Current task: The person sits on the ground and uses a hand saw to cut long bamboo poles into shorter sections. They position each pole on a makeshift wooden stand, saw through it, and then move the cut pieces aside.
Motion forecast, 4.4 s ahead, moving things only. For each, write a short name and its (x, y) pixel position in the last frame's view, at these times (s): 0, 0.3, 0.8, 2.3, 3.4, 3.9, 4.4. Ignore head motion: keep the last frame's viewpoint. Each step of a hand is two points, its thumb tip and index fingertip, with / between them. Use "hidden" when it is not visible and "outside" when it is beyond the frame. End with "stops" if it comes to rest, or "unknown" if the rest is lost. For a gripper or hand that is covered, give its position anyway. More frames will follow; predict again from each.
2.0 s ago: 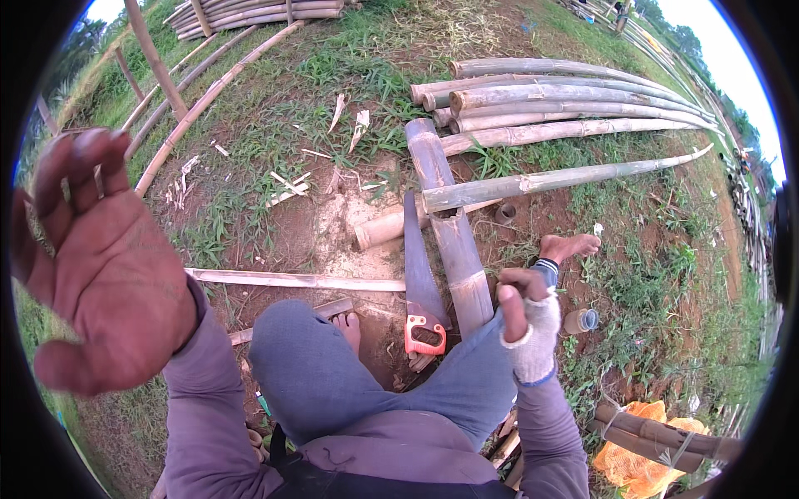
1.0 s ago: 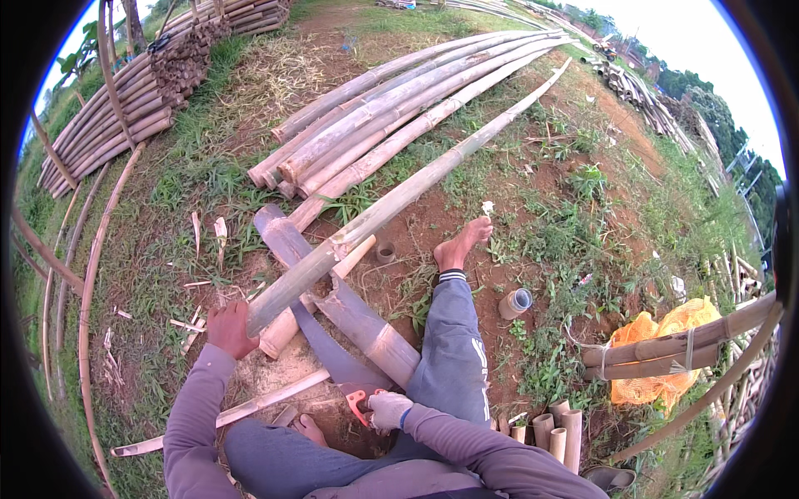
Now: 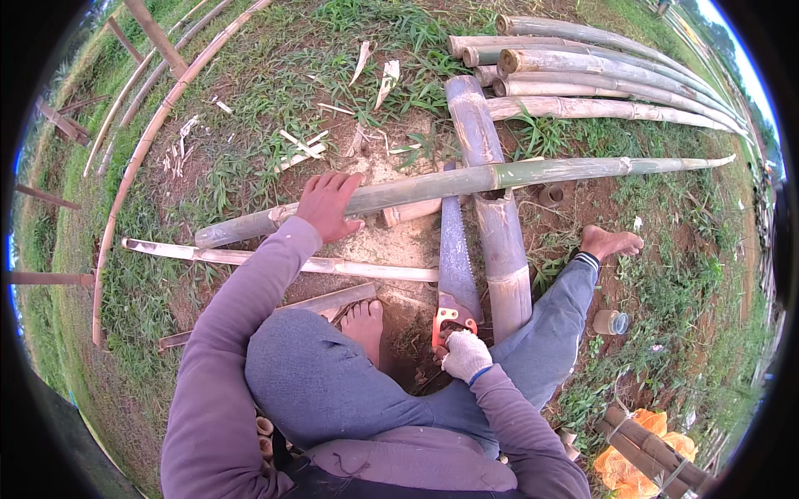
hand saw with orange handle: (456, 272) (458, 270) (458, 277) (439, 289) (451, 281) (483, 314) (463, 254)
long green bamboo pole: (468, 181) (473, 180) (402, 190) (432, 180) (532, 170) (487, 176) (481, 176)
yellowish split bamboo measuring stick: (306, 307) (306, 307) (306, 307) (281, 228) (318, 198) (303, 201) (305, 202)
left hand: (355, 222)/(358, 176) (361, 221)/(366, 187) (307, 243)/(300, 210) (322, 227)/(325, 210) (325, 209)/(322, 189) stops
right hand: (439, 352)/(443, 338) (441, 347)/(445, 338) (443, 336)/(451, 332) (419, 232)/(411, 202) (437, 363)/(446, 351) (489, 405)/(499, 403) (464, 328)/(472, 329)

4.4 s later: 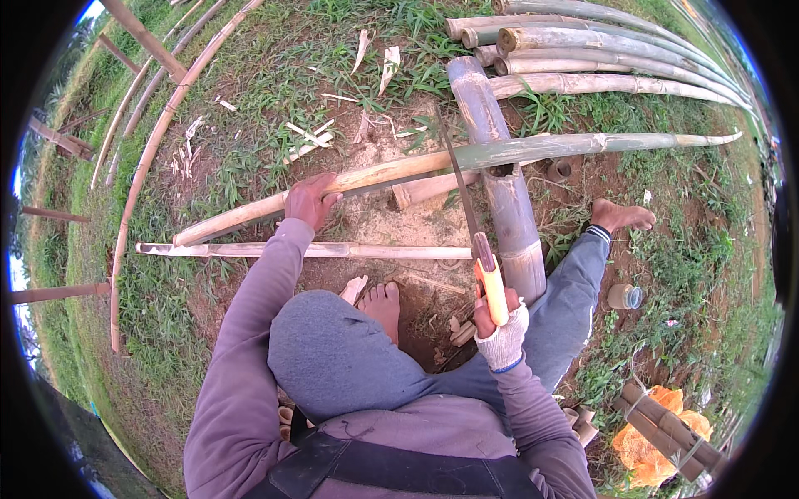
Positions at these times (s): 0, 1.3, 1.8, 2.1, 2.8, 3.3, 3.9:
hand saw with orange handle: (474, 231) (468, 191) (478, 197) (477, 208) (489, 255) (489, 260) (484, 240)
yellowish split bamboo measuring stick: (315, 191) (305, 274) stops
left hand: (337, 196)/(332, 175) (331, 262)/(325, 230) (334, 210)/(331, 184) (334, 208)/(329, 184) (334, 205)/(333, 182) stops
right hand: (479, 305)/(487, 305) (476, 242)/(491, 220) (491, 247)/(505, 224) (491, 270)/(506, 246) (503, 317)/(514, 290) (499, 322)/(514, 294) (496, 294)/(509, 270)

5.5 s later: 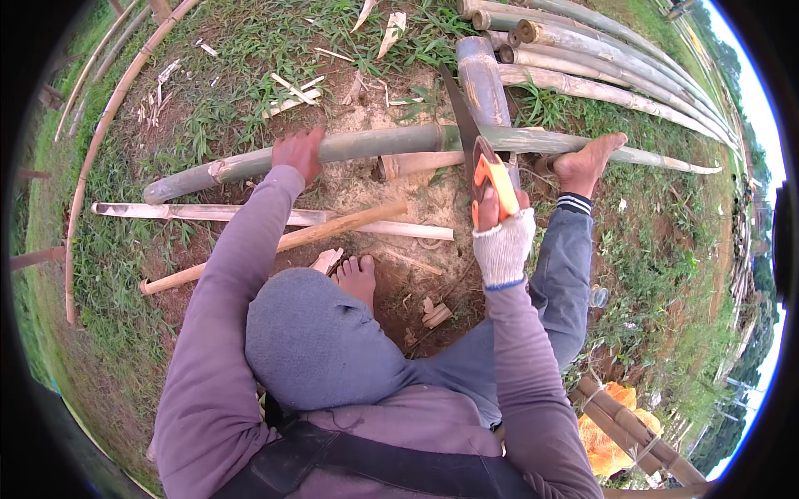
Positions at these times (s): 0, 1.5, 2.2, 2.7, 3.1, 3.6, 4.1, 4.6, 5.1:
hand saw with orange handle: (478, 150) (474, 217) (474, 136) (479, 138) (477, 208) (474, 203) (476, 216) (477, 221) (477, 237)
long green bamboo pole: (497, 138) (466, 131) (482, 133) (490, 133) (474, 132) stops
left hand: (315, 163)/(318, 138) (298, 168)/(299, 143) (304, 164)/(305, 135) (309, 159)/(313, 132) (301, 165)/(303, 138) stops
right hand: (495, 206)/(500, 205) (479, 264)/(481, 253) (471, 169)/(479, 168) (480, 176)/(486, 175) (485, 270)/(489, 258) (482, 265)/(487, 256) (482, 285)/(489, 273) (485, 287)/(495, 273) (484, 303)/(489, 293)

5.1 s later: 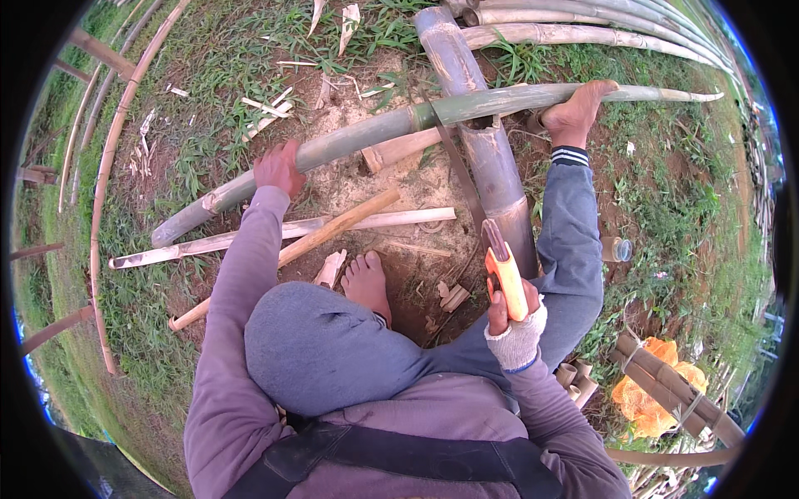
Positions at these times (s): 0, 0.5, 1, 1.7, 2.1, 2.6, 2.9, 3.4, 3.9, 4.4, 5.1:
hand saw with orange handle: (482, 222) (487, 231) (483, 216) (453, 125) (478, 213) (478, 215) (454, 127) (443, 126) (451, 124) (452, 149) (417, 186)
long green bamboo pole: (467, 107) (469, 108) (467, 108) (481, 105) (462, 108) (463, 108) (482, 106) (470, 104) (480, 104) (603, 88) (603, 88)
short green bamboo section: hidden hidden hidden hidden hidden hidden hidden hidden hidden (288, 163) (589, 139)
left hand: (296, 177)/(295, 151) (300, 174)/(299, 147) (299, 176)/(297, 148) (306, 172)/(305, 144) (296, 178)/(293, 150) (297, 179)/(293, 150) (306, 165)/(303, 137) (298, 176)/(295, 147) (302, 171)/(302, 141) (288, 180)/(284, 152) (489, 182)/(535, 127)
right hand: (496, 292)/(501, 281) (501, 302)/(506, 289) (495, 278)/(503, 263) (463, 167)/(475, 163) (498, 280)/(502, 269) (493, 280)/(498, 266) (468, 173)/(479, 168) (456, 170)/(467, 168) (465, 174)/(474, 170) (463, 194)/(471, 188) (428, 275)/(468, 223)

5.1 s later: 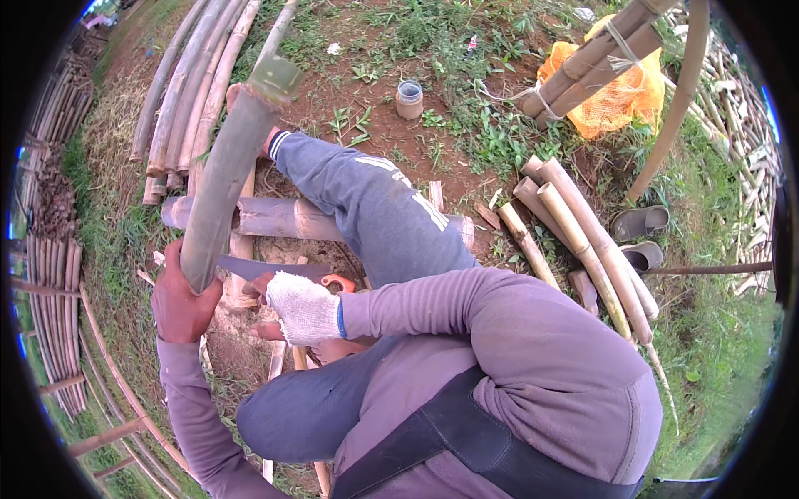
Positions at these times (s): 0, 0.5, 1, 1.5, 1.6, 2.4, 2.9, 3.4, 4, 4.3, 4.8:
long green bamboo pole: (277, 31) (277, 31) (277, 31) (277, 31) (277, 31) (277, 31) (277, 31) (277, 31) (215, 110) (144, 207) (207, 282)
short green bamboo section: (225, 168) (166, 125) (432, 57) (575, 276) (583, 274) (537, 215) (537, 215) (537, 215) (537, 215) (537, 215) hidden
right hand: (259, 336)/(251, 289) (308, 73)/outside (533, 145)/(510, 50) (590, 325)/(602, 296) (595, 322)/(607, 293) (584, 309)/(600, 321) (571, 306)/(586, 306) (436, 222)/(436, 208) (362, 270)/(359, 253) (358, 270)/(354, 252) (361, 271)/(354, 258)

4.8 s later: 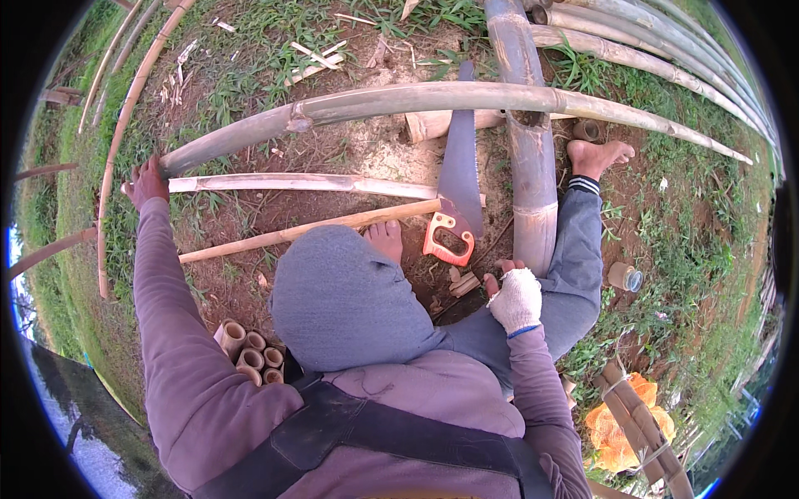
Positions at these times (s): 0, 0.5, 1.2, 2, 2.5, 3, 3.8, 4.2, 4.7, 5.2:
hand saw with orange handle: (458, 181) (458, 181) (458, 181) (458, 181) (456, 176) (456, 175) (487, 220) (537, 285) (545, 197) (541, 194)
long green bamboo pole: (462, 96) (323, 113) (323, 113) (558, 87) (495, 102) (570, 97) (561, 109) (560, 110) (568, 111) (567, 109)
yellowish split bamboo measuring stick: (306, 231) (293, 232) (312, 138) (354, 108) (340, 113) (360, 107) (350, 103) stops
left hand: (160, 183)/(154, 156) (323, 241)/(320, 216) (373, 156)/(380, 125) (361, 126)/(366, 98) (370, 123)/(372, 98) (357, 124)/(363, 97) (345, 118)/(353, 91) stops
right hand: (489, 280)/(500, 268) (413, 234)/(405, 200) (492, 159)/(482, 124) (459, 244)/(462, 222) (448, 267)/(446, 251) (446, 270)/(446, 253) (483, 304)/(501, 280) (540, 346)/(545, 345) (557, 267)/(558, 259) (556, 265)/(554, 259)

